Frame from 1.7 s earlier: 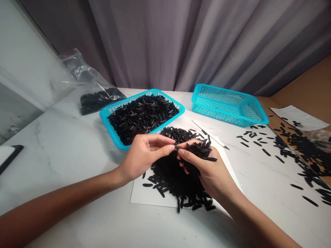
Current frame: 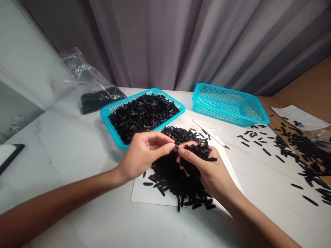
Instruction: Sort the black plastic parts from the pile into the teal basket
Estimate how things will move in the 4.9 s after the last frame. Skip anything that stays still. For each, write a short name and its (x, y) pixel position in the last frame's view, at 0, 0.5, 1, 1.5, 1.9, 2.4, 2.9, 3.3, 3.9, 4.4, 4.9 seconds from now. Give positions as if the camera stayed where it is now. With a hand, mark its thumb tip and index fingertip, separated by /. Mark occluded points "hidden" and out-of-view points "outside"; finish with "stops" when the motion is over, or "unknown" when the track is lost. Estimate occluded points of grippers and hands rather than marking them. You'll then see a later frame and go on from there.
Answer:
handful of black plastic parts: (197, 155) (197, 155) (197, 155) (196, 158) (196, 157) (198, 157) (196, 161) (194, 161) (190, 166) (191, 155) (192, 154)
left hand: (176, 146)/(174, 144) (176, 144)/(173, 141) (177, 148)/(176, 144) (170, 159)/(180, 160) (173, 159)/(181, 159) (178, 150)/(177, 148) (178, 149)/(177, 147) (153, 114)/(153, 113) (180, 170)/(186, 161) (177, 150)/(177, 145) (177, 149)/(180, 146)
right hand: (179, 147)/(178, 154) (179, 147)/(179, 156) (176, 151)/(179, 156) (180, 148)/(181, 154) (181, 148)/(181, 153) (182, 144)/(183, 151) (185, 141)/(179, 145) (185, 141)/(176, 147) (182, 142)/(176, 150) (179, 146)/(175, 141) (176, 150)/(174, 146)

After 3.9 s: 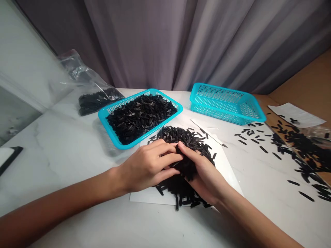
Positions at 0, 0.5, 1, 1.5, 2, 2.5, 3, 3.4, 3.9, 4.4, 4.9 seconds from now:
handful of black plastic parts: (187, 165) (188, 155) (189, 153) (193, 151) (196, 150) stops
left hand: (177, 169)/(183, 160) (174, 149)/(174, 145) (174, 148)/(177, 146) (172, 145)/(174, 142) (172, 145)/(174, 142) (173, 147)/(173, 141) (173, 146)/(173, 140) (174, 148)/(174, 142) (173, 146)/(172, 144) (175, 149)/(173, 145) (175, 149)/(170, 148)
right hand: (178, 142)/(173, 149) (176, 145)/(173, 141) (173, 149)/(171, 146) (176, 146)/(176, 146) (182, 140)/(182, 143) (178, 144)/(178, 145) (179, 144)/(178, 147) (176, 146)/(177, 147) (180, 142)/(177, 148) (178, 144)/(179, 148) (178, 145)/(179, 145)

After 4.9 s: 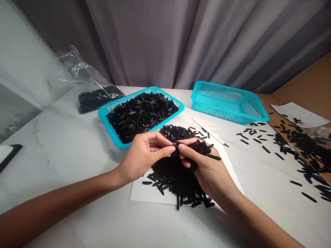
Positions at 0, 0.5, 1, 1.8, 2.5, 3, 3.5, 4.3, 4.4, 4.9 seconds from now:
left hand: (177, 149)/(171, 147) (176, 145)/(169, 145) (175, 146)/(169, 146) (177, 147)/(173, 142) (176, 147)/(172, 141) (176, 148)/(175, 145) (176, 146)/(171, 144) (171, 142)/(176, 138) (169, 143)/(174, 131) (173, 147)/(167, 125)
right hand: (180, 145)/(180, 145) (180, 145)/(178, 145) (176, 149)/(177, 146) (177, 147)/(175, 147) (176, 147)/(176, 149) (174, 150)/(174, 154) (174, 151)/(175, 154) (179, 146)/(180, 148) (178, 146)/(179, 148) (174, 153)/(176, 154)

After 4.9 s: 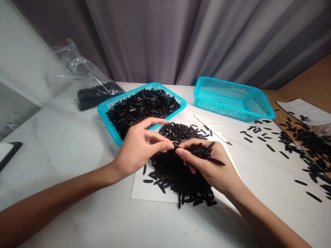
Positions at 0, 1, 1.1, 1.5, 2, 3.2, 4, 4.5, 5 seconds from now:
handful of black plastic parts: (200, 152) (202, 147) (201, 148) (198, 153) (199, 153) (201, 151) (202, 155) (203, 157) (200, 161)
small stack of black plastic parts: (176, 145) (178, 143) (178, 143) (175, 149) (174, 150) (178, 150) (179, 163) (179, 162) (160, 118)
left hand: (175, 146)/(169, 123) (172, 151)/(175, 132) (174, 148)/(176, 133) (177, 147)/(175, 149) (175, 144)/(173, 148) (172, 144)/(173, 150) (176, 176)/(170, 189) (174, 179)/(167, 194) (155, 129)/(160, 126)
right hand: (176, 152)/(178, 153) (181, 143)/(183, 148) (180, 144)/(182, 149) (174, 154)/(177, 157) (176, 156)/(178, 158) (183, 154)/(181, 154) (181, 158)/(186, 165) (183, 157)/(188, 165) (181, 149)/(175, 156)

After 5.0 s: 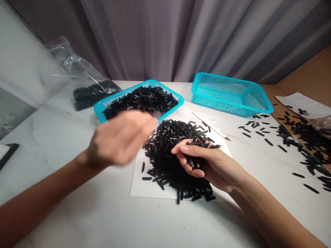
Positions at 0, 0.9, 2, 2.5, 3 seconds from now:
handful of black plastic parts: (197, 156) (186, 152) hidden hidden hidden
left hand: (152, 126)/(156, 123) (177, 147)/(176, 142) (180, 159)/(176, 124) (181, 171)/(182, 138) (179, 203)/(201, 184)
right hand: (179, 146)/(173, 153) (169, 157)/(168, 146) (193, 128)/(180, 131) (191, 138)/(181, 132) (200, 136)/(196, 114)

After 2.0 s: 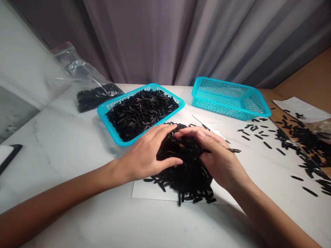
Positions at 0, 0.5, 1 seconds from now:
left hand: (182, 160)/(177, 126) (182, 172)/(183, 140) (181, 204)/(202, 184)
right hand: (194, 131)/(182, 134) (192, 140)/(182, 134) (200, 138)/(196, 117)

